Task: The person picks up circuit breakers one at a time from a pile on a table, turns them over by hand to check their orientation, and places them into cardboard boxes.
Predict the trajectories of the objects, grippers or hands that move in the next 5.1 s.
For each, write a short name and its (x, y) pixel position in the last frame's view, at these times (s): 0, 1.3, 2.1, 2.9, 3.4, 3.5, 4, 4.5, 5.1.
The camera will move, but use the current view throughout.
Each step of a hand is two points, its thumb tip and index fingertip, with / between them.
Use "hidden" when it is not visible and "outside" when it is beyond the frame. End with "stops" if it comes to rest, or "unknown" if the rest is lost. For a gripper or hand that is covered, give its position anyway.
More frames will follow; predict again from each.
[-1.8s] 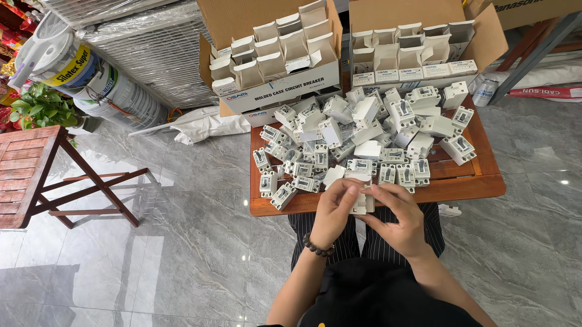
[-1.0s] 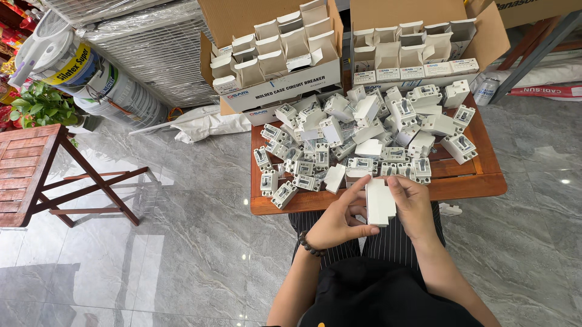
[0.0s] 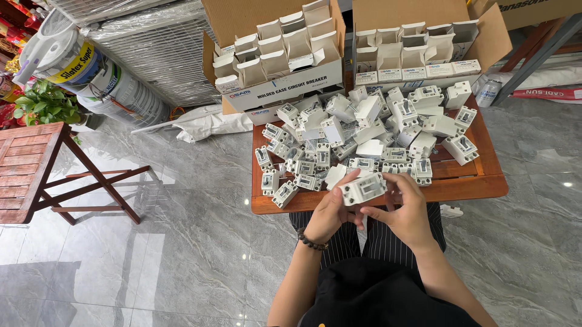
white circuit breaker: (363, 189) (371, 191) (358, 175) (354, 177) (360, 176) (359, 174) (361, 177) hidden hidden
left hand: (337, 187)/(359, 170) (345, 187)/(360, 174) (350, 188)/(343, 165) (350, 186)/(348, 167) (351, 181)/(356, 169) (349, 179)/(355, 172) (355, 181)/(359, 174) (356, 181)/(360, 179) (321, 164)/(320, 152)
right hand: (361, 208)/(382, 174) (371, 202)/(384, 177) (376, 185)/(391, 170) (374, 176)/(367, 168) (371, 180)/(367, 165) (371, 180)/(367, 164) (371, 179)/(369, 173) (370, 178)/(366, 175) (359, 186)/(360, 175)

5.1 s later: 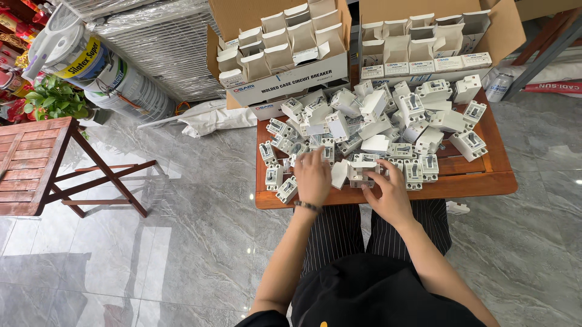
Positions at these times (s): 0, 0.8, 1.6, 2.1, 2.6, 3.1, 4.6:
small clear bag of screws: (299, 152) (306, 159) (370, 180) (373, 184) (380, 184) (377, 181) (365, 184)
left hand: (325, 161)/(325, 148) (317, 150)/(314, 149) (377, 192)/(360, 172) (374, 185)/(372, 179) (369, 190)/(365, 177) (370, 189)/(367, 185) (353, 174)/(358, 173)
right hand: (364, 184)/(365, 173) (383, 177)/(381, 171) (385, 170)/(382, 160) (369, 191)/(394, 148) (382, 179)/(392, 155) (375, 187)/(383, 167) (373, 194)/(375, 185)

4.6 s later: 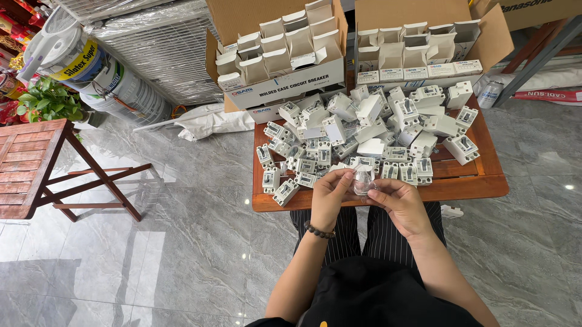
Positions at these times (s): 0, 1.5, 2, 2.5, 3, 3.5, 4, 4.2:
left hand: (350, 172)/(355, 172) (365, 177)/(364, 175) (364, 183)/(370, 176) (343, 173)/(339, 167) (346, 167)/(357, 159) (349, 176)/(348, 154) (347, 185)/(361, 170) (350, 181)/(360, 172)
right hand: (370, 193)/(371, 184) (372, 180)/(377, 173) (374, 181)/(378, 173) (375, 172)/(376, 169) (369, 174)/(371, 171) (369, 175)/(379, 160) (370, 184)/(368, 173) (369, 179)/(367, 171)

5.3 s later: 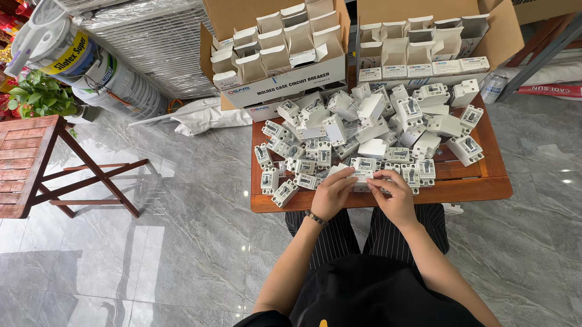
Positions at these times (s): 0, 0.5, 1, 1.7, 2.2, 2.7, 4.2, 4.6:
small white product box: (361, 183) (361, 181) (360, 179) (359, 185) (439, 139) (488, 25) (465, 36) (468, 45)
left hand: (351, 184)/(358, 178) (356, 187)/(359, 182) (354, 186)/(356, 183) (353, 191)/(353, 192) (357, 209)/(359, 205) (383, 240)/(385, 240) (374, 228)/(376, 227) (370, 228)/(373, 228)
right hand: (370, 181)/(367, 179) (368, 185)/(367, 182) (364, 189)/(366, 185) (362, 193)/(362, 179) (447, 149)/(435, 131) (492, 36)/(493, 10) (440, 58)/(445, 44) (438, 61)/(451, 38)

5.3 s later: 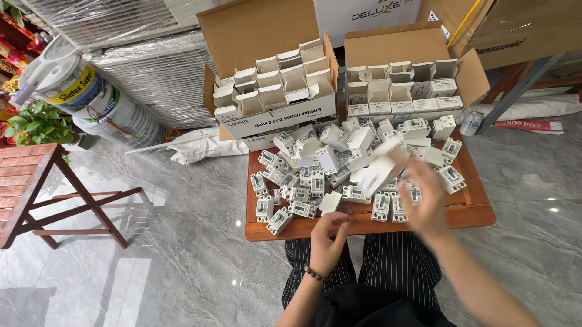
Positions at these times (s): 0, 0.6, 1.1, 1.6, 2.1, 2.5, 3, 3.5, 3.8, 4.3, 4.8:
small white product box: (382, 168) (357, 212) (350, 209) (350, 203) stops
white circuit breaker: (299, 194) (299, 194) (299, 194) (299, 194) (301, 186) (347, 206) (358, 213) (355, 212) (352, 212) (349, 218) (349, 217)
left hand: (346, 225)/(348, 217) (347, 224)/(342, 205) (342, 214)/(341, 200) (285, 203)/(290, 183) (294, 202)/(290, 184) (338, 220)/(334, 202) (356, 225)/(350, 205) (345, 224)/(338, 198) (365, 233)/(341, 192) (336, 215)/(343, 205) (352, 225)/(340, 208)
right hand: (401, 182)/(403, 162) (362, 220)/(364, 210) (357, 211)/(358, 207) (353, 220)/(351, 211) (363, 219)/(368, 208) (334, 234)/(371, 176) (372, 206)/(363, 191) (356, 226)/(364, 197) (353, 227)/(360, 202) (346, 230)/(350, 207) (348, 229)/(352, 205)

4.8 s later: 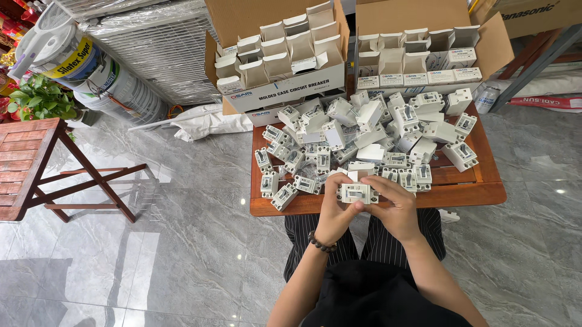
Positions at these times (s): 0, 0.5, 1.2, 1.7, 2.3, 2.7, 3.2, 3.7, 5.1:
white circuit breaker: (357, 193) (362, 193) (359, 195) (366, 193) (362, 191) (374, 191) (374, 190) (382, 198) (387, 193)
left hand: (362, 200)/(350, 183) (345, 187)/(352, 165) (370, 201)/(362, 184) (342, 194)/(358, 171) (347, 194)/(338, 162) (366, 201)/(358, 172) (375, 203)/(360, 181) (385, 204)/(370, 181) (383, 205)/(371, 183)
right hand: (357, 203)/(362, 179) (362, 214)/(373, 198) (365, 215)/(373, 202) (373, 212)/(380, 197) (379, 206)/(379, 192) (398, 196)/(398, 173) (407, 193)/(390, 173) (407, 189)/(383, 184) (396, 191)/(378, 180)

